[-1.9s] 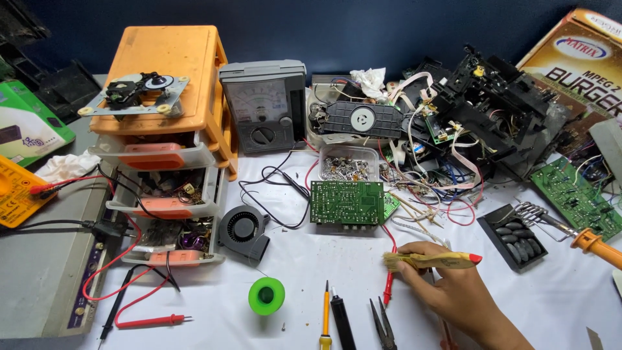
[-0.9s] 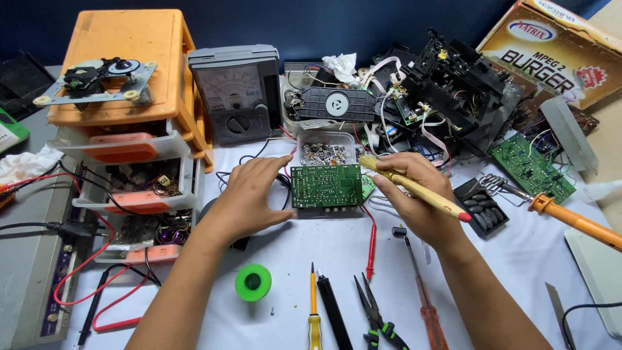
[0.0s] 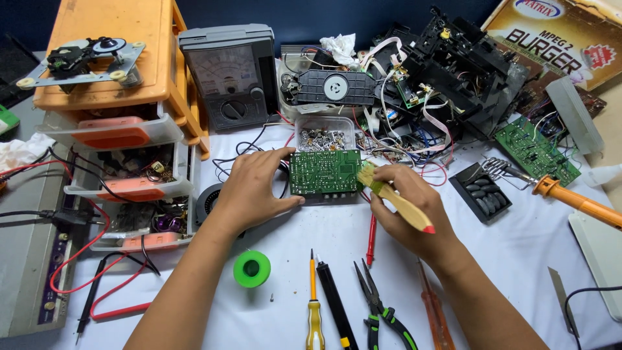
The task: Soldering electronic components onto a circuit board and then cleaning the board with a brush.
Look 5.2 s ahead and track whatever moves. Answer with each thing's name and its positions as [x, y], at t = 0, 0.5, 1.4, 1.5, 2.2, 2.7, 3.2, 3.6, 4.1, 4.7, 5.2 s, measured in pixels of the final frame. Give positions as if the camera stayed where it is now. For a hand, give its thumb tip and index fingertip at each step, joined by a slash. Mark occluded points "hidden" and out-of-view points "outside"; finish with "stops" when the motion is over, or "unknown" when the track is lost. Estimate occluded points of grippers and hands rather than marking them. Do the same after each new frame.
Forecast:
wooden paintbrush with red tip: [395, 199] [382, 205] [377, 202] [366, 206] [383, 198] [402, 177] [410, 170] [387, 171] [358, 176] [334, 170] [342, 163]
right hand: [375, 192]/[374, 182] [360, 200]/[360, 194] [356, 198]/[356, 190] [342, 209]/[341, 196] [358, 191]/[358, 185] [381, 169]/[382, 162] [374, 178]/[379, 164] [368, 175]/[363, 164] [343, 175]/[338, 170] [312, 182]/[311, 171] [318, 171]/[315, 159]

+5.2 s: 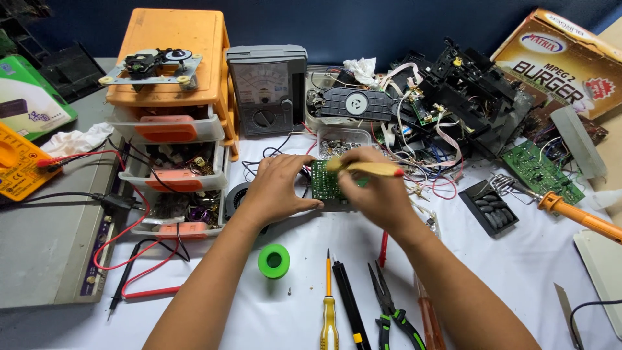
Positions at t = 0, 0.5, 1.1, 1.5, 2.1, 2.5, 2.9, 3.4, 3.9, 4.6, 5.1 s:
wooden paintbrush with red tip: [363, 168] [359, 161] [346, 174] [356, 159] [381, 168] [342, 190] [341, 196] [353, 189] [359, 190] [373, 181] [362, 193]
right hand: [341, 175]/[339, 164] [345, 164]/[341, 156] [332, 175]/[325, 169] [341, 160]/[335, 155] [353, 169]/[358, 152] [320, 201]/[322, 185] [321, 207]/[320, 192] [328, 202]/[328, 187] [336, 193]/[338, 181] [348, 179]/[352, 168] [336, 194]/[337, 184]

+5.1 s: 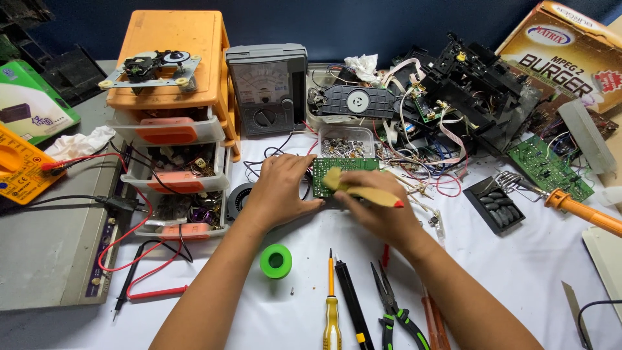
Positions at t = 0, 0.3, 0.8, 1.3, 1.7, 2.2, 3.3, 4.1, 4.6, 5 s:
wooden paintbrush with red tip: [363, 192] [375, 178] [373, 185] [363, 191] [364, 190] [360, 194] [372, 181] [356, 193] [350, 180] [334, 189]
right hand: [337, 194]/[338, 183] [353, 179]/[355, 168] [352, 186]/[352, 175] [342, 194]/[344, 187] [343, 190]/[346, 185] [341, 198]/[344, 193] [347, 188]/[349, 183] [331, 201]/[332, 193] [323, 191]/[324, 184] [316, 191]/[316, 184]

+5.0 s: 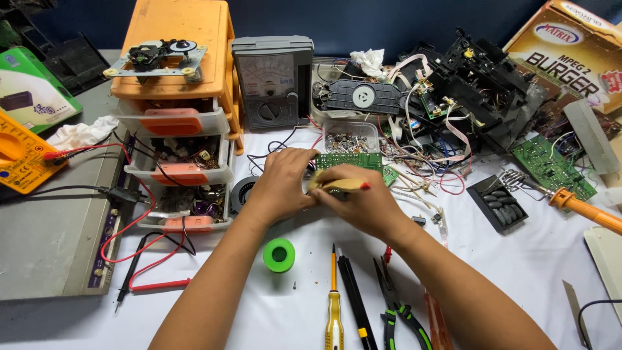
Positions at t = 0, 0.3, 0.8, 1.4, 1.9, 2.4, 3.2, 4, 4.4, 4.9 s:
wooden paintbrush with red tip: [338, 185] [351, 172] [334, 188] [343, 175] [370, 144] [375, 152] [390, 162] [400, 160] [396, 165] [391, 174]
right hand: [320, 186]/[320, 180] [337, 170]/[336, 162] [314, 187]/[310, 176] [318, 187]/[317, 179] [345, 147]/[346, 143] [344, 159]/[345, 151] [355, 165]/[357, 158] [375, 158]/[378, 151] [365, 167]/[370, 161] [360, 180]/[363, 173]

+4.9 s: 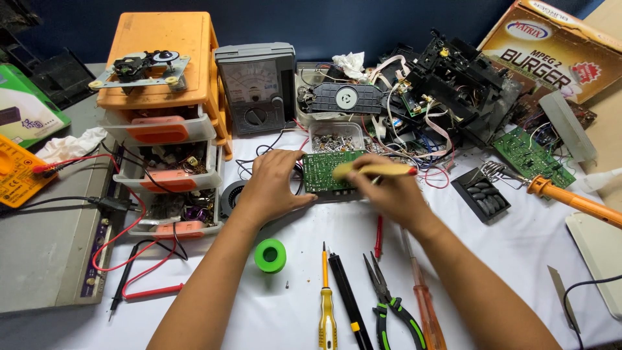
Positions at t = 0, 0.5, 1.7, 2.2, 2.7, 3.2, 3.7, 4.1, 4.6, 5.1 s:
wooden paintbrush with red tip: [374, 170] [382, 172] [411, 188] [407, 185] [412, 182] [415, 166] [412, 173] [404, 165] [412, 169] [390, 184]
right hand: [345, 178]/[347, 171] [351, 177]/[354, 169] [383, 180]/[388, 172] [383, 177]/[388, 170] [384, 177]/[388, 170] [380, 163]/[387, 147] [385, 167]/[394, 156] [372, 165]/[380, 158] [383, 163]/[389, 155] [362, 177]/[367, 172]

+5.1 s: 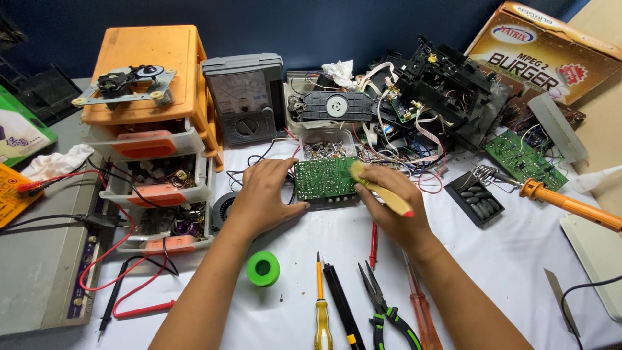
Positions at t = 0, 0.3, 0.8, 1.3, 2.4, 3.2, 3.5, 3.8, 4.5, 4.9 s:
wooden paintbrush with red tip: [382, 192] [386, 187] [377, 204] [381, 200] [370, 205] [383, 198] [375, 205] [387, 201] [396, 200] [400, 206]
right hand: [354, 186]/[358, 180] [360, 179]/[363, 173] [349, 203]/[349, 195] [357, 193]/[359, 186] [347, 204]/[345, 196] [358, 192]/[358, 184] [345, 204]/[344, 191] [359, 194]/[359, 180] [366, 193]/[371, 181] [369, 195]/[375, 183]

